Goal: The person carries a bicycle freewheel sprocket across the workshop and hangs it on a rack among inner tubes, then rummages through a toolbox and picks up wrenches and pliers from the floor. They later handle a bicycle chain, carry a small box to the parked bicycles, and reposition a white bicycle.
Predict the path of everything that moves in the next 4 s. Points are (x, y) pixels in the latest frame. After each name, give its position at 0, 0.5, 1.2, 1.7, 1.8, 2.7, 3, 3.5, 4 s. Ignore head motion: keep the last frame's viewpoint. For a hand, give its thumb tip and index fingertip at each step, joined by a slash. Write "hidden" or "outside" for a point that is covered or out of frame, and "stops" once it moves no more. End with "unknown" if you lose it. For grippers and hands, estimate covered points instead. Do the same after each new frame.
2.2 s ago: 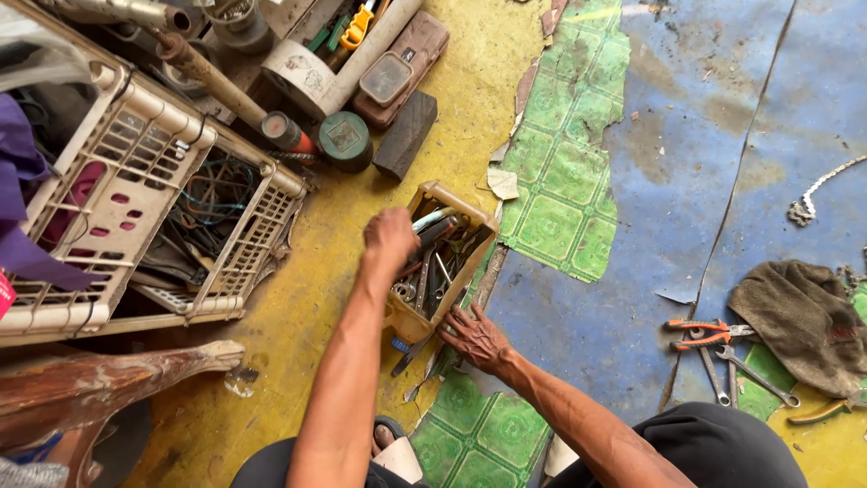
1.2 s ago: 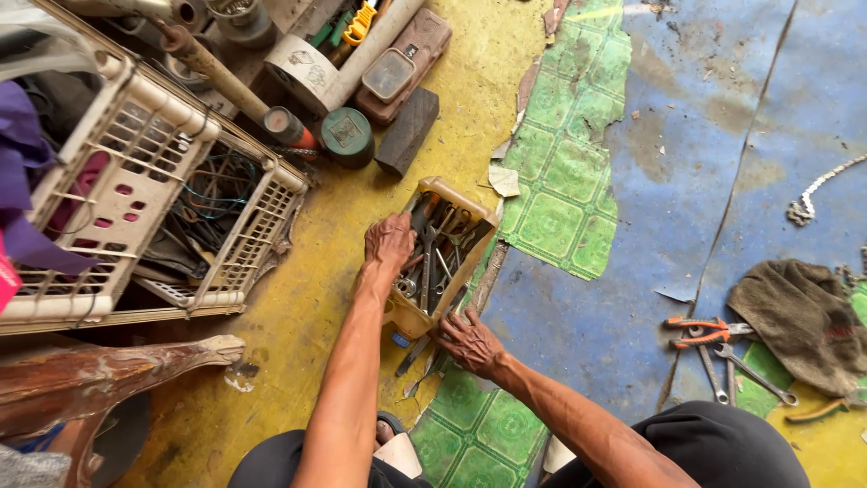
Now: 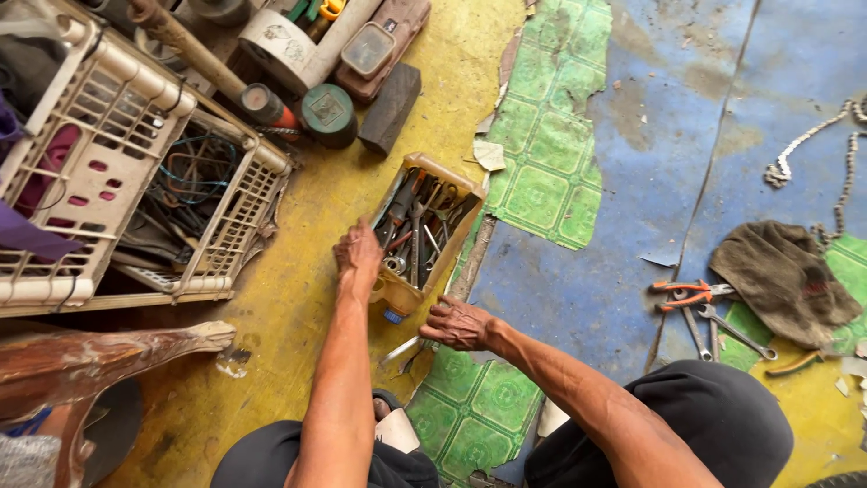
yellow cut-out jerrycan toolbox: (420, 233) (402, 237) (366, 231) (370, 229) (371, 229) (374, 231) (349, 227) (313, 225) (302, 222)
long thin metal tools: (413, 344) (444, 294) (431, 284) (410, 285) (392, 247) (333, 236) (333, 236) hidden hidden
left hand: (374, 222)/(378, 241) (338, 231)/(335, 224) (323, 229)/(293, 215) (332, 219)/(308, 208) (331, 221)/(312, 213) (323, 241)/(301, 224) (289, 237)/(268, 233) (271, 236)/(241, 235) (333, 193)/(306, 181)
right hand: (437, 334)/(428, 328) (453, 292)/(445, 283) (439, 280)/(432, 270) (425, 276)/(428, 269) (420, 245)/(424, 242) (410, 224)/(430, 222) (376, 238)/(388, 232) (403, 193)/(414, 176) (735, 256)/(765, 228)

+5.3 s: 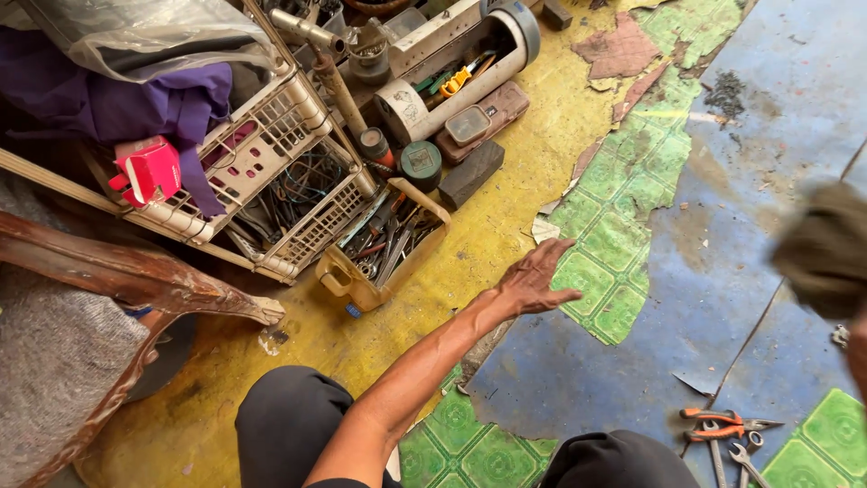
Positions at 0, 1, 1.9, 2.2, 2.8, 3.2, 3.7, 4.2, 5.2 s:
dirty brown rag: (826, 252) (418, 206) (301, 190) stops
green-handled pliers: outside outside outside outside outside outside (780, 413) (601, 368) (599, 364)
long silver combination wrench: (749, 469) (749, 469) (749, 469) (749, 469) (749, 469) (749, 469) (749, 469) (749, 469) outside
left hand: (582, 298)/(571, 238) (403, 207)/(402, 193) (278, 204)/(283, 208) (332, 215)/(331, 221) (474, 284)/(458, 266) (525, 311)/(511, 289) (631, 380)/(621, 360) (597, 354)/(593, 360) (599, 358)/(594, 356)
right hand: (840, 309)/(847, 289) (518, 257)/(520, 246) (588, 320)/(586, 316) (604, 370)/(601, 365) outside outside (736, 418)/(769, 413) (715, 427)/(731, 413) outside

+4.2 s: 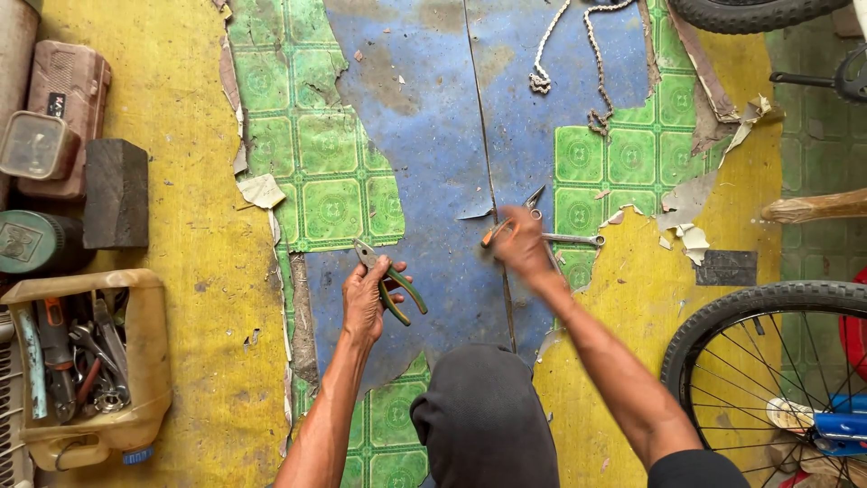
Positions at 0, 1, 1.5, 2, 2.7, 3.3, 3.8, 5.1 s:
green-handled pliers: (385, 278) (378, 280) (394, 275) (355, 257) (317, 242) (228, 239) (115, 312) (93, 325)
orange-handled needle-nose pliers: (512, 221) (512, 221) (512, 221) (512, 221) (483, 214) (245, 258) (121, 360) (106, 346)
long silver combination wrench: (566, 239) (551, 253) (494, 225) (346, 243) (284, 241) (201, 246) (59, 311) (97, 327)
dark steel wrench: hidden (542, 240) (497, 235) (355, 258) (305, 247) (257, 278) hidden hidden
left hand: (383, 260)/(386, 264) (384, 264)/(384, 261) (402, 257)/(397, 254) (352, 228)/(355, 232) (328, 235)/(313, 217) (232, 233)/(237, 219) (107, 309)/(129, 304) (122, 350)/(115, 362)
right hand: (500, 230)/(502, 209) (548, 256)/(558, 256) (503, 248)/(500, 248) (386, 270)/(370, 251) (466, 209)/(484, 219) (255, 280)/(283, 241) (107, 372)/(129, 362) (494, 206)/(500, 204)

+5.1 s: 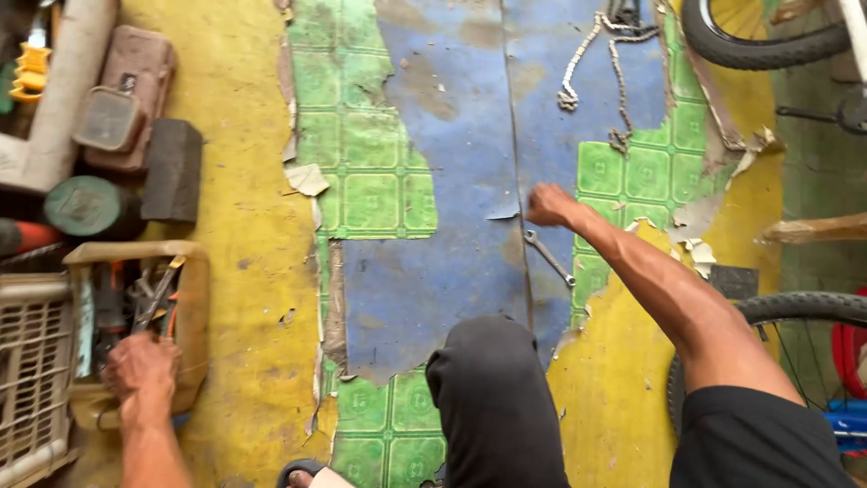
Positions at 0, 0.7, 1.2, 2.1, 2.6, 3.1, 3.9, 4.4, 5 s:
short silver combination wrench: (549, 258) (543, 236) (375, 258) (141, 296) (129, 304) hidden hidden hidden hidden
left hand: (170, 321)/(162, 333) (317, 269)/(304, 260) (374, 274)/(362, 249) (138, 313)/(161, 332) (120, 305)/(113, 314) (188, 248)/(172, 252) (466, 267)/(460, 244) (395, 256)/(374, 224) (368, 256)/(324, 203)
right hand: (524, 216)/(528, 214) (531, 254)/(538, 251) (396, 251)/(410, 251) (340, 232)/(336, 219) (373, 235)/(370, 225) (452, 258)/(451, 251) (566, 434)/(563, 433) (618, 326)/(616, 323) (757, 325)/(739, 323)

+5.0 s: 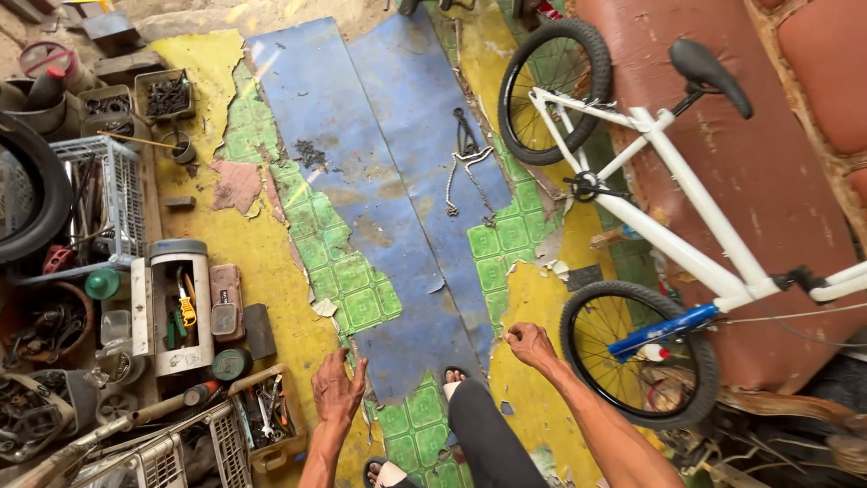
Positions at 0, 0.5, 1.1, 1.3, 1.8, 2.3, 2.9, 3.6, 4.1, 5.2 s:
short black bicycle chain: (463, 133) (463, 133) (463, 133) (463, 133) (463, 133) (463, 133) (463, 133) (464, 138) (445, 129) (238, 1)
left hand: (363, 361)/(347, 349) (396, 298)/(379, 286) (352, 204)/(337, 195) (337, 189)/(323, 180) (336, 154)/(325, 147) (367, 117)/(359, 114) (388, 138)/(380, 138) (383, 163)/(376, 163) (374, 167)/(367, 168) (259, 99)/(253, 106)
right hand: (507, 333)/(510, 332) (538, 294)/(542, 295) (491, 205)/(497, 210) (468, 171)/(476, 176) (465, 131)/(473, 137) (469, 105)/(477, 109) (460, 114)/(468, 115) (456, 137)/(470, 135) (438, 127)/(448, 128) outside

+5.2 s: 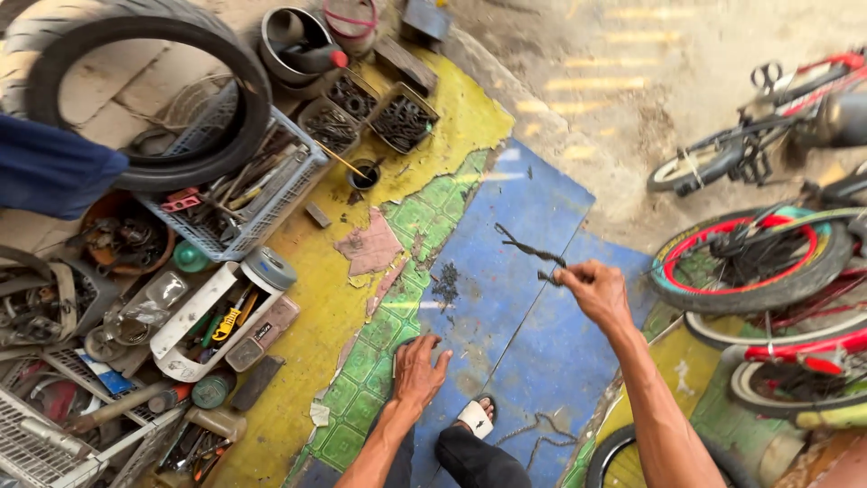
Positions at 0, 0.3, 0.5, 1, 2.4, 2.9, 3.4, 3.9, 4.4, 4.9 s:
short black bicycle chain: (534, 253) (486, 195) (457, 168) (429, 111) hidden hidden hidden hidden hidden hidden
left hand: (448, 353)/(437, 342) (408, 322)/(396, 310) (392, 311)/(381, 303) (405, 272)/(392, 266) (412, 166)/(399, 162) (397, 154)/(387, 151) (413, 171)/(402, 171) (421, 186)/(412, 188) (419, 180)/(410, 182) (422, 178)/(413, 181)
right hand: (559, 275)/(568, 274) (516, 193)/(527, 193) (484, 160)/(495, 161) (439, 104)/(448, 104) (460, 58)/(468, 65) (452, 92)/(461, 104) (437, 126)/(436, 115) (430, 141)/(423, 139) (432, 139)/(434, 140) (438, 153)/(441, 161)

